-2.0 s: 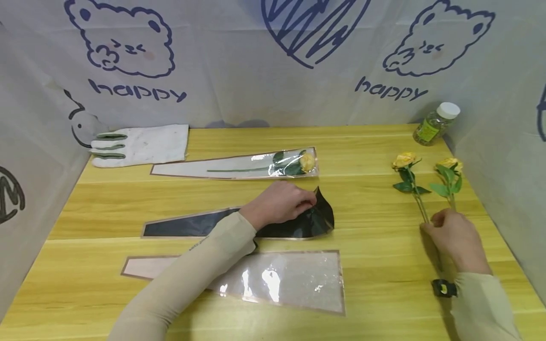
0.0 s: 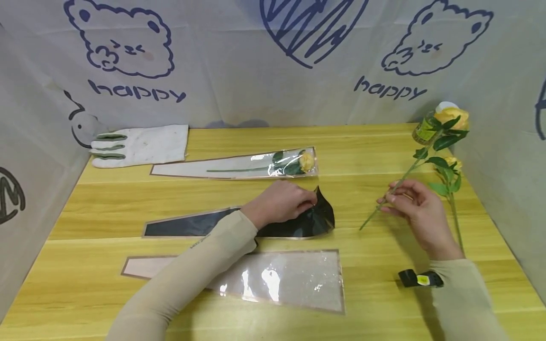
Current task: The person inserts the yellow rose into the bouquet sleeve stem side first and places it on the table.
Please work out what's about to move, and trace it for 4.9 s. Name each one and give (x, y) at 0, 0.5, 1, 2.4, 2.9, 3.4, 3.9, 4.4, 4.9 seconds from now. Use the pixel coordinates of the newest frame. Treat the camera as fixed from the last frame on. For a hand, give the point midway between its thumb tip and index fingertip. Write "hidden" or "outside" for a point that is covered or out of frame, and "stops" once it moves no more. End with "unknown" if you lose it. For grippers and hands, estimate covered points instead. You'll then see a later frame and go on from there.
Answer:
black bouquet sleeve: (257, 225) (257, 226) (257, 225) (247, 209) (249, 206) (243, 211) (248, 196) (250, 199) (249, 204)
yellow rose with dark leaves: (417, 164) (412, 165) (398, 164) (369, 177) (361, 178) (361, 179) (366, 181) (356, 185) (357, 181)
left hand: (309, 204) (308, 205) (309, 207) (312, 200) (315, 198) (311, 197) (312, 196) (318, 192) (316, 191)
right hand: (381, 192) (369, 188) (354, 189) (336, 188) (338, 186) (342, 181) (343, 181) (336, 185) (355, 170)

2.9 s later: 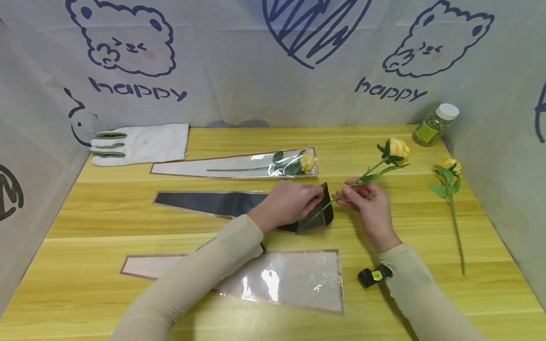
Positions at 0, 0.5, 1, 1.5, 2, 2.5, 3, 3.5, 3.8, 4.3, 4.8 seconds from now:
black bouquet sleeve: (249, 206) (244, 210) (249, 196) (250, 199) (249, 204) (247, 213) (248, 212) (252, 197) (253, 195) (262, 184) (258, 196)
yellow rose with dark leaves: (362, 178) (362, 180) (367, 182) (357, 186) (358, 182) (352, 185) (352, 186) (350, 186) (349, 186) (349, 187) (344, 191)
left hand: (315, 199) (311, 198) (312, 196) (318, 193) (317, 191) (319, 194) (321, 193) (320, 192) (321, 190) (322, 190) (328, 192)
right hand: (338, 186) (342, 181) (344, 181) (337, 186) (356, 171) (351, 175) (350, 176) (348, 180) (346, 180) (347, 183) (352, 178)

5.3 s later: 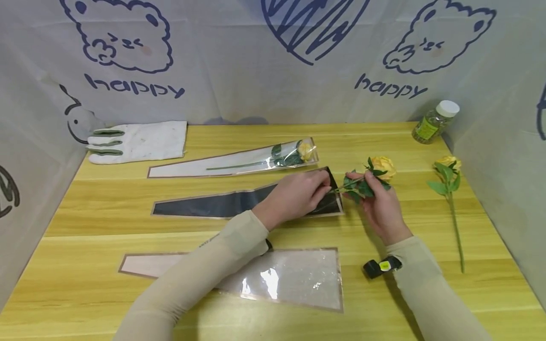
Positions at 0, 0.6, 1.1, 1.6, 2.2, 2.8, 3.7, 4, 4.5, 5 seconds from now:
black bouquet sleeve: (251, 201) (251, 200) (252, 202) (256, 227) (255, 222) (253, 222) (249, 223) stops
yellow rose with dark leaves: (341, 189) (337, 188) (337, 187) (327, 196) (324, 198) (313, 201) (297, 208) (290, 215) (283, 220) (278, 215)
left hand: (324, 188) (325, 185) (325, 183) (326, 185) (328, 184) (326, 184) (325, 184) (324, 186) (326, 188) (309, 202)
right hand: (352, 173) (346, 173) (351, 171) (346, 175) (349, 172) (349, 173) (337, 186) (333, 190) (332, 193) (327, 201)

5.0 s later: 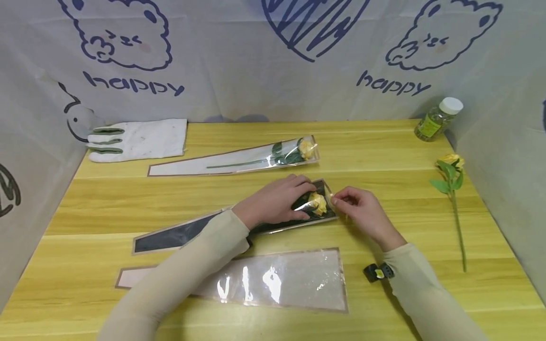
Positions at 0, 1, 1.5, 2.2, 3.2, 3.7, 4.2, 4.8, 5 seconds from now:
black bouquet sleeve: (247, 222) (246, 213) (246, 209) stops
left hand: (309, 201) (270, 206) (260, 203) (251, 225) (261, 274) (260, 270) (296, 261) (321, 261) (319, 258)
right hand: (328, 199) (329, 206) (329, 207) (344, 234) (331, 270) (332, 273) (327, 267) stops

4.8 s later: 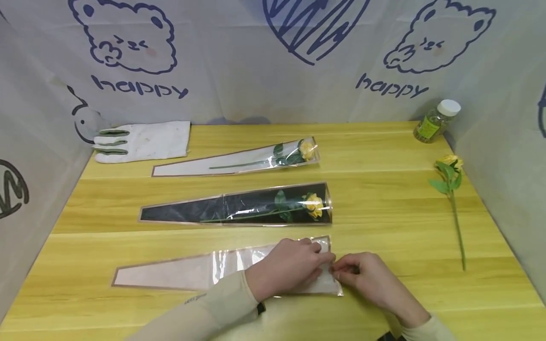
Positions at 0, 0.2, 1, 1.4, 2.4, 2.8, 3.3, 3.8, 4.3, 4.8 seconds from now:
yellow rose with light leaves: (453, 198) (453, 198) (453, 198) (453, 198) (453, 198) (452, 198) (450, 198) (457, 197) (460, 188) (443, 197)
left hand: (321, 260) (320, 257) (314, 255) stops
right hand: (328, 268) (326, 268) (331, 265) (332, 264) (432, 209) (448, 215) (442, 217) (436, 213) (420, 206) (396, 214)

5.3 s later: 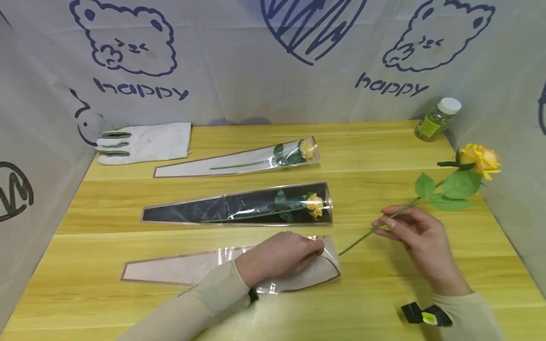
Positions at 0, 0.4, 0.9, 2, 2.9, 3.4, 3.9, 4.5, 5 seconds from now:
pale pink bouquet sleeve: (247, 267) (247, 267) (248, 264) (249, 252) (249, 252) (249, 253) (248, 257) (247, 257) (246, 265)
yellow rose with light leaves: (419, 200) (399, 207) (387, 216) (381, 219) (377, 219) (372, 221) (367, 215) (359, 218) (351, 221)
left hand: (311, 253) (312, 252) (314, 248) (320, 242) (320, 237) (320, 236) (319, 235) (320, 234) (323, 234)
right hand: (378, 216) (364, 222) (351, 229) (346, 229) (349, 213) (348, 215) (363, 208) (362, 207) (358, 208)

